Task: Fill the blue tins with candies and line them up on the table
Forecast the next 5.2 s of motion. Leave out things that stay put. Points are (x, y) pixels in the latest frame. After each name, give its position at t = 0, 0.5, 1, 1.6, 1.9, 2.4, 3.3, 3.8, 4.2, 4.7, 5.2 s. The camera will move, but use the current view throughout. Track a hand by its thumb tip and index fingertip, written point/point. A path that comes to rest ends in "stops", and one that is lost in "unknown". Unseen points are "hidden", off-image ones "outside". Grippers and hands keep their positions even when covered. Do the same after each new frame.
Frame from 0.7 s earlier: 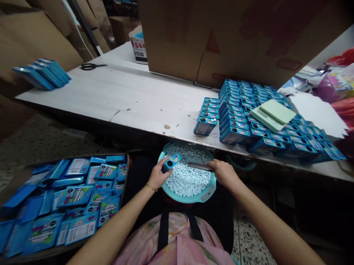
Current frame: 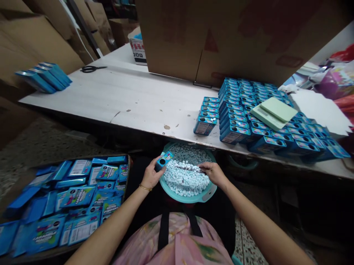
long metal scoop: (189, 169) (190, 167) (193, 174) (190, 167) (189, 168) (207, 159) (215, 169) (201, 179) (196, 182) (198, 176) (192, 175)
blue candy tin: (163, 162) (175, 165) (167, 163) (165, 163) (176, 165) (174, 161) (208, 126) stops
blue candy tin: hidden hidden hidden hidden hidden hidden hidden hidden (110, 211) (120, 198) (134, 195)
left hand: (165, 167)/(163, 157) (172, 173)/(175, 159) (167, 169)/(166, 158) (166, 168)/(165, 157) (173, 173)/(176, 160) (173, 169)/(173, 156) (204, 130)/(201, 114) (124, 158)/(120, 153) (117, 214)/(115, 201) (110, 195)/(116, 185) (137, 206)/(133, 186)
right hand: (201, 169)/(196, 167) (201, 167)/(197, 169) (203, 172)/(198, 172) (200, 168)/(196, 167) (205, 167)/(198, 169) (224, 164)/(215, 160) (228, 178)/(220, 173) (212, 183)/(206, 179) (206, 185)/(202, 182) (209, 177)/(204, 175) (200, 174)/(196, 173)

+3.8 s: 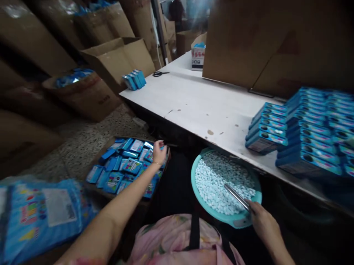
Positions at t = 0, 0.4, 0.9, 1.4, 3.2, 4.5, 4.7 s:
long metal scoop: (238, 197) (230, 198) (234, 192) (227, 188) (216, 179) (230, 189) (230, 187)
blue candy tin: hidden (151, 185) (162, 179) (172, 181) (205, 164) stops
left hand: (171, 148)/(168, 143) (155, 189)/(155, 179) (158, 173)/(161, 167) (172, 192)/(173, 173) (207, 170)/(204, 160) stops
right hand: (252, 208)/(244, 200) (243, 206)/(237, 200) (249, 199)/(241, 194) (237, 190)/(232, 188) (223, 184)/(217, 181) (244, 193)/(236, 190) unknown

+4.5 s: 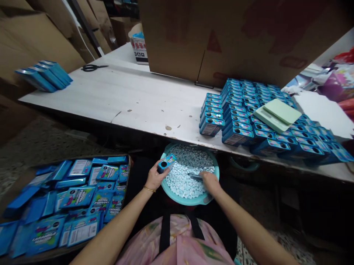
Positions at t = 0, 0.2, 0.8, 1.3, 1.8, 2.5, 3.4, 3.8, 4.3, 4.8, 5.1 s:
long metal scoop: (195, 177) (194, 175) (190, 168) (191, 168) (189, 175) (190, 168) (203, 173) (193, 177) (183, 178) (193, 173) (193, 170)
blue candy tin: (166, 163) (166, 162) (174, 166) (177, 166) (167, 163) (173, 166) (175, 170) (166, 169) (161, 167) (167, 170) (174, 171)
left hand: (169, 169)/(166, 160) (169, 168)/(165, 159) (173, 172)/(174, 161) (175, 173)/(178, 161) (170, 169)/(166, 160) (173, 172)/(172, 161) (173, 176)/(173, 164) (168, 175)/(165, 165) (165, 173)/(160, 163) (168, 176)/(167, 164) (171, 178)/(176, 165)

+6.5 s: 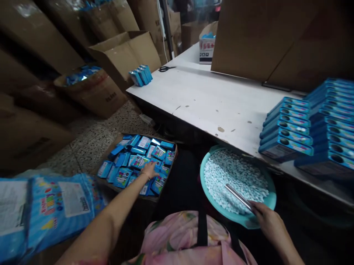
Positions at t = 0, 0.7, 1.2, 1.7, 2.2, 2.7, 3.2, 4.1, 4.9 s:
long metal scoop: (239, 198) (239, 198) (249, 193) (250, 186) (252, 178) (253, 179) (234, 183) (245, 174) hidden
blue candy tin: (155, 166) (152, 166) (184, 188) (194, 174) (221, 166) (227, 171) (214, 160) (224, 168) (215, 161)
left hand: (159, 172)/(157, 161) (150, 167)/(148, 159) (175, 197)/(184, 184) (188, 180)/(192, 169) (218, 171)/(219, 161) (222, 175)/(228, 166) (213, 167)/(212, 157) (219, 173)/(225, 163) (213, 167)/(212, 157)
right hand: (254, 208)/(249, 203) (252, 206)/(247, 202) (265, 202)/(256, 198) unknown

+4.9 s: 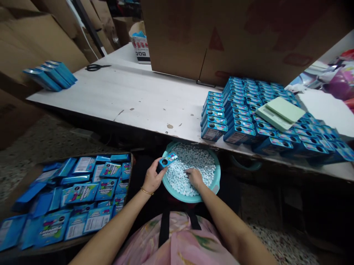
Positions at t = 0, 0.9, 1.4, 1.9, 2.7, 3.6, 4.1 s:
long metal scoop: hidden (191, 165) (191, 175) (190, 169) (203, 166) (205, 173) hidden
blue candy tin: (215, 121) (215, 121) (215, 121) (215, 121) (215, 121) (212, 121) (212, 106)
blue candy tin: (214, 131) (214, 131) (214, 131) (214, 131) (214, 131) (211, 128) (212, 113)
blue candy tin: (168, 161) (178, 164) (169, 165) (167, 162) (171, 161) (211, 137) (213, 116)
row of blue candy tins: (215, 105) (215, 105) (215, 105) (215, 105) (215, 105) (214, 105) (214, 92)
left hand: (166, 168)/(164, 159) (174, 171)/(177, 160) (167, 171)/(166, 161) (166, 168)/(165, 158) (170, 167)/(169, 156) (216, 139)/(203, 118) (214, 119)/(205, 102)

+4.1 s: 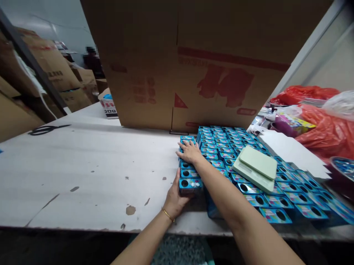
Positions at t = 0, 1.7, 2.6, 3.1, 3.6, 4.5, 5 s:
blue candy tin: (191, 185) (195, 164) stops
row of blue candy tins: (189, 149) (194, 138) stops
right hand: (177, 152)/(179, 143) outside outside outside outside outside outside

